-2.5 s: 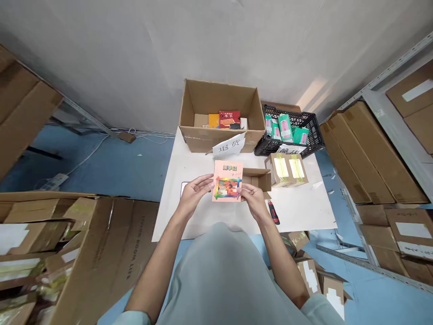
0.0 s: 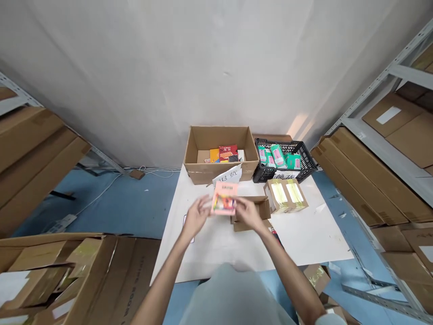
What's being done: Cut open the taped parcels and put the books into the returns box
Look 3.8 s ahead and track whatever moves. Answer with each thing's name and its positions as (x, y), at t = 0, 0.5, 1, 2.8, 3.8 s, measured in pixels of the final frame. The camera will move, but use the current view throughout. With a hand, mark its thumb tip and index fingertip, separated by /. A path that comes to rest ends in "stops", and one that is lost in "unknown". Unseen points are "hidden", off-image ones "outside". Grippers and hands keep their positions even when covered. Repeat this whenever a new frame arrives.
small pink book: (224, 199) (227, 154) stops
small open cardboard box: (253, 212) (253, 212) (253, 212) (254, 215) outside
clear plastic wrapper: (220, 237) (220, 237) (222, 253) (264, 213) outside
left hand: (214, 207)/(210, 198) (208, 223)/(210, 215) (215, 255)/(217, 253) (239, 211)/(233, 208) (357, 322)/(346, 302)
right hand: (232, 206)/(228, 201) (225, 244)/(224, 239) (231, 256)/(229, 255) (275, 212)/(270, 209) outside

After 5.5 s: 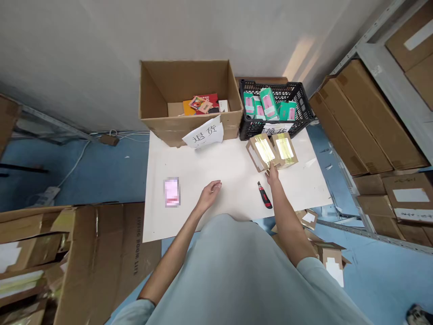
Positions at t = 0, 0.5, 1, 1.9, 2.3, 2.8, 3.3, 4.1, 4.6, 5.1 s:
long yellow-taped parcel: (262, 152) (229, 179) (221, 203) (228, 199) (227, 191) (225, 194) (237, 192) (220, 194) (212, 196) (227, 199)
right hand: (272, 159)/(268, 160) (243, 170)/(240, 171) (234, 213)/(234, 191) (250, 203)/(247, 201) (247, 199)/(246, 195) (245, 191)/(245, 188) (259, 188)/(258, 189) (238, 192)/(239, 192) (218, 199)/(225, 196) (248, 201)/(249, 203)

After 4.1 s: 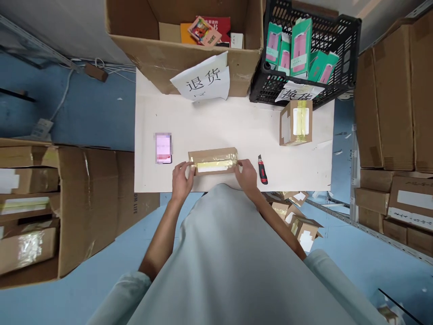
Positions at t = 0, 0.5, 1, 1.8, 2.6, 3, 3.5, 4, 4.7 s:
long yellow-taped parcel: (213, 162) (205, 162) (221, 168) (224, 161) (219, 161) (220, 162) (213, 163) stops
red and black utility knife: (262, 170) (262, 170) (262, 170) (262, 170) (262, 170) (257, 167) (239, 160) (194, 165) (186, 165)
left hand: (193, 167)/(193, 163) (178, 166)/(180, 164) (202, 179)/(199, 178) (224, 155)/(220, 145) (203, 164)/(189, 154) (202, 168)/(197, 160) (192, 167)/(196, 159) stops
right hand: (234, 163)/(235, 164) (210, 167)/(218, 165) (243, 174)/(244, 177) (267, 152)/(271, 147) (268, 146)/(293, 141) (255, 170)/(257, 166) (243, 163)/(243, 159) (202, 169)/(204, 163) (203, 164)/(198, 161)

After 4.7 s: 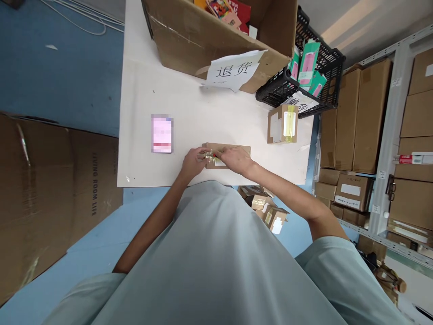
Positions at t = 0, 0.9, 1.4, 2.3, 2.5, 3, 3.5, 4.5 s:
long yellow-taped parcel: (227, 156) (227, 155) (227, 156) (235, 158) (236, 158) (236, 158) (236, 158) (230, 154)
red and black utility knife: (216, 156) (252, 159) (260, 159) (260, 162) (262, 162) (263, 162) (261, 162) (261, 157)
left hand: (207, 160)/(209, 151) (212, 156)/(208, 150) (213, 153)/(207, 150) (222, 155)/(218, 150) (222, 155)/(218, 151) (222, 155)/(218, 151) (222, 154)/(218, 151) (216, 163)/(216, 156)
right hand: (226, 157)/(216, 153) (260, 162)/(250, 157) (250, 161)/(243, 163) (269, 166)/(258, 159) (270, 166)/(259, 160) (270, 165)/(262, 165) (268, 165)/(259, 161) (260, 158)/(254, 155)

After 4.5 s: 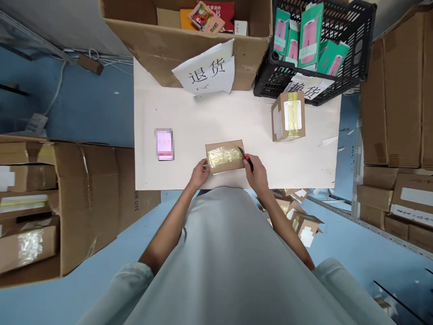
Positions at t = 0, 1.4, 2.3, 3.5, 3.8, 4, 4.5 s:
red and black utility knife: (247, 159) (210, 171) hidden (250, 167) (249, 167) (248, 164) (246, 164)
left hand: (210, 167)/(211, 160) (215, 159)/(216, 154) (215, 158)/(216, 153) (240, 161)/(241, 156) stops
right hand: (246, 160)/(242, 157) (213, 185)/(216, 167) unknown

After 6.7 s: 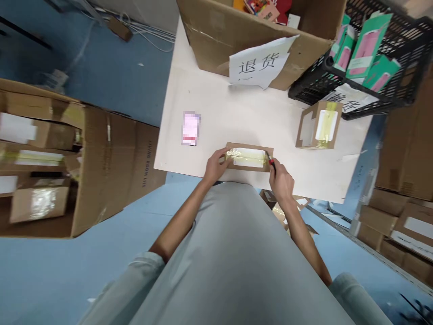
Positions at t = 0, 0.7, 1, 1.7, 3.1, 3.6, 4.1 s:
long yellow-taped parcel: (249, 158) (246, 156) (247, 156) (254, 158) (257, 162) stops
red and black utility knife: (271, 162) (237, 155) (238, 157) (289, 163) (276, 167) (247, 174) (244, 172)
left hand: (232, 158)/(231, 149) (231, 159)/(231, 149) (231, 158)/(231, 148) (235, 158)/(233, 149) (234, 153)/(235, 150) (249, 156)/(247, 150) (246, 154)/(247, 150)
right hand: (274, 167)/(273, 160) (246, 158)/(239, 154) (246, 158)/(240, 156) (289, 166)/(279, 160) (276, 171)/(273, 163) (245, 179)/(249, 166) (243, 176)/(248, 164)

